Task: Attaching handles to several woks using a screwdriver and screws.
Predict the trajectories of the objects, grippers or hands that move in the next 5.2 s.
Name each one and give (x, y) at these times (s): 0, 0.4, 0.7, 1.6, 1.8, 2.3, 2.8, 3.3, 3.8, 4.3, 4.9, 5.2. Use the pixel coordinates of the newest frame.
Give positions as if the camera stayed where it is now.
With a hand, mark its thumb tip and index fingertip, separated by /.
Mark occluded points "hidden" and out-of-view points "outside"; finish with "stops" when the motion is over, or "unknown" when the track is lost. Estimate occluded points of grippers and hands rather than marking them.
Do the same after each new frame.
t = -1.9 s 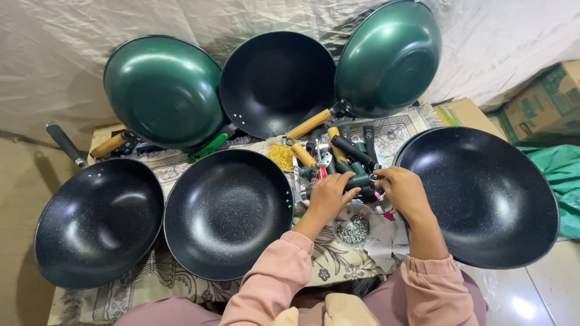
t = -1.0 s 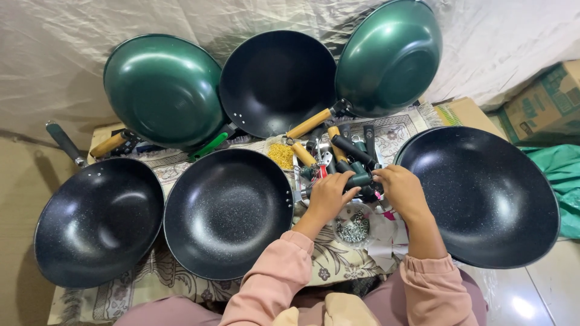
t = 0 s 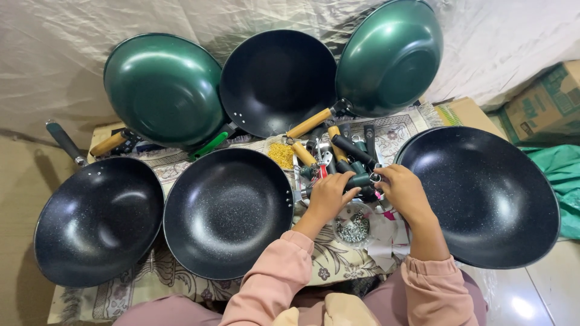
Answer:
left hand: (359, 189)/(353, 175) (359, 189)/(353, 175) (359, 189)/(353, 175) (356, 191)/(351, 175) (346, 195)/(342, 178) (338, 197)/(335, 181) (336, 194)/(336, 180) (315, 200)/(316, 186) (320, 202)/(318, 187) stops
right hand: (376, 186)/(375, 174) (379, 186)/(375, 174) (379, 186)/(374, 174) (376, 179)/(375, 175) (376, 177)/(375, 173) (373, 177)/(372, 171) (375, 175)/(372, 169) (377, 175)/(370, 164) (378, 173)/(370, 168) (378, 172)/(371, 169) (374, 176)/(371, 169) (374, 175)/(371, 170)

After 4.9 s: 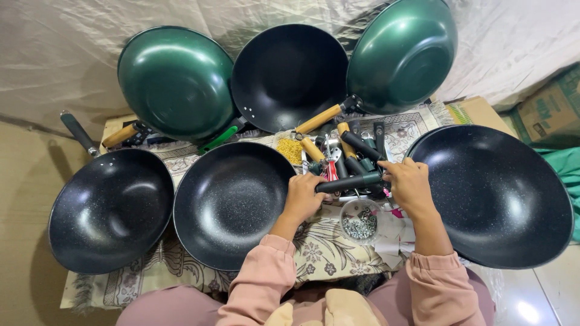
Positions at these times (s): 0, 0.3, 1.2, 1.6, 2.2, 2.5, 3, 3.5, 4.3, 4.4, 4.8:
yellow rubber band: hidden hidden hidden hidden hidden hidden hidden hidden (284, 132) (283, 132) (295, 139)
left hand: (329, 197)/(326, 183) (329, 198)/(326, 184) (330, 197)/(326, 184) (316, 187)/(314, 175) (279, 148)/(278, 147) (281, 143)/(280, 147) (278, 141)/(278, 144) (282, 142)/(280, 145) (283, 140)/(286, 135) (281, 139)/(286, 132) (289, 146)/(289, 143)
right hand: (382, 174)/(379, 167) (382, 172)/(380, 167) (378, 168)/(374, 158) (313, 161)/(310, 153) (287, 140)/(289, 141) (285, 141)/(287, 143) (285, 141)/(287, 143) (285, 143)/(287, 144) (289, 136)/(290, 134) (287, 135)/(290, 133) (302, 134)/(303, 132)

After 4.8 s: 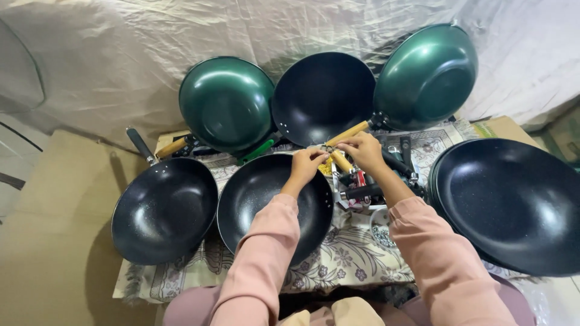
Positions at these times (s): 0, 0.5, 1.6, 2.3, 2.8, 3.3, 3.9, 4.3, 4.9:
yellow rubber band: (332, 151) (345, 190) (338, 208) (342, 211) (346, 228) (342, 226) (357, 214) (357, 211) hidden
left hand: (326, 158)/(327, 155) (331, 192)/(332, 190) (323, 211)/(324, 211) (326, 211)/(327, 212) (346, 228)/(346, 227) (344, 225)/(343, 227) (357, 223)/(357, 221) (364, 228)/(359, 213) (364, 229)/(356, 206)
right hand: (339, 147)/(340, 145) (359, 190)/(359, 185) (364, 211)/(363, 206) (365, 211)/(364, 206) (343, 236)/(339, 218) (343, 230)/(344, 221) (364, 213)/(364, 211) (365, 216)/(364, 215) (362, 218)/(362, 214)

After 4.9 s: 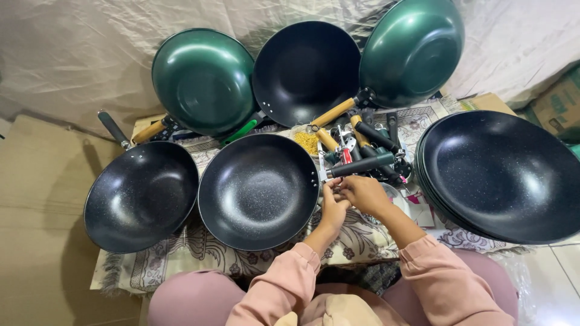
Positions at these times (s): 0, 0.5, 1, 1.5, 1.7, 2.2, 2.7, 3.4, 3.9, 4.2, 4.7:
pink and white paper tag: (339, 184) (339, 184) (339, 184) (339, 184) (339, 184) (339, 184) (338, 184) (346, 185) (340, 184) (326, 191) (316, 208)
left hand: (348, 204)/(340, 182) (342, 193)/(340, 179) (341, 188)/(347, 187) (347, 202)/(339, 193) (345, 203)/(340, 192) (340, 198)/(332, 189) (337, 192)/(331, 189) (347, 194)/(333, 191) (344, 193)/(346, 191) (322, 192)/(321, 188) (312, 208)/(312, 199)
right hand: (346, 193)/(346, 190) (342, 194)/(344, 190) (355, 186)/(357, 185) (353, 186)/(355, 186) (345, 191)/(344, 189) (345, 199)/(346, 197) (346, 198)/(347, 196) (357, 188)/(358, 187) (351, 189)/(351, 187) (338, 196)/(337, 192) (317, 197)/(316, 194)

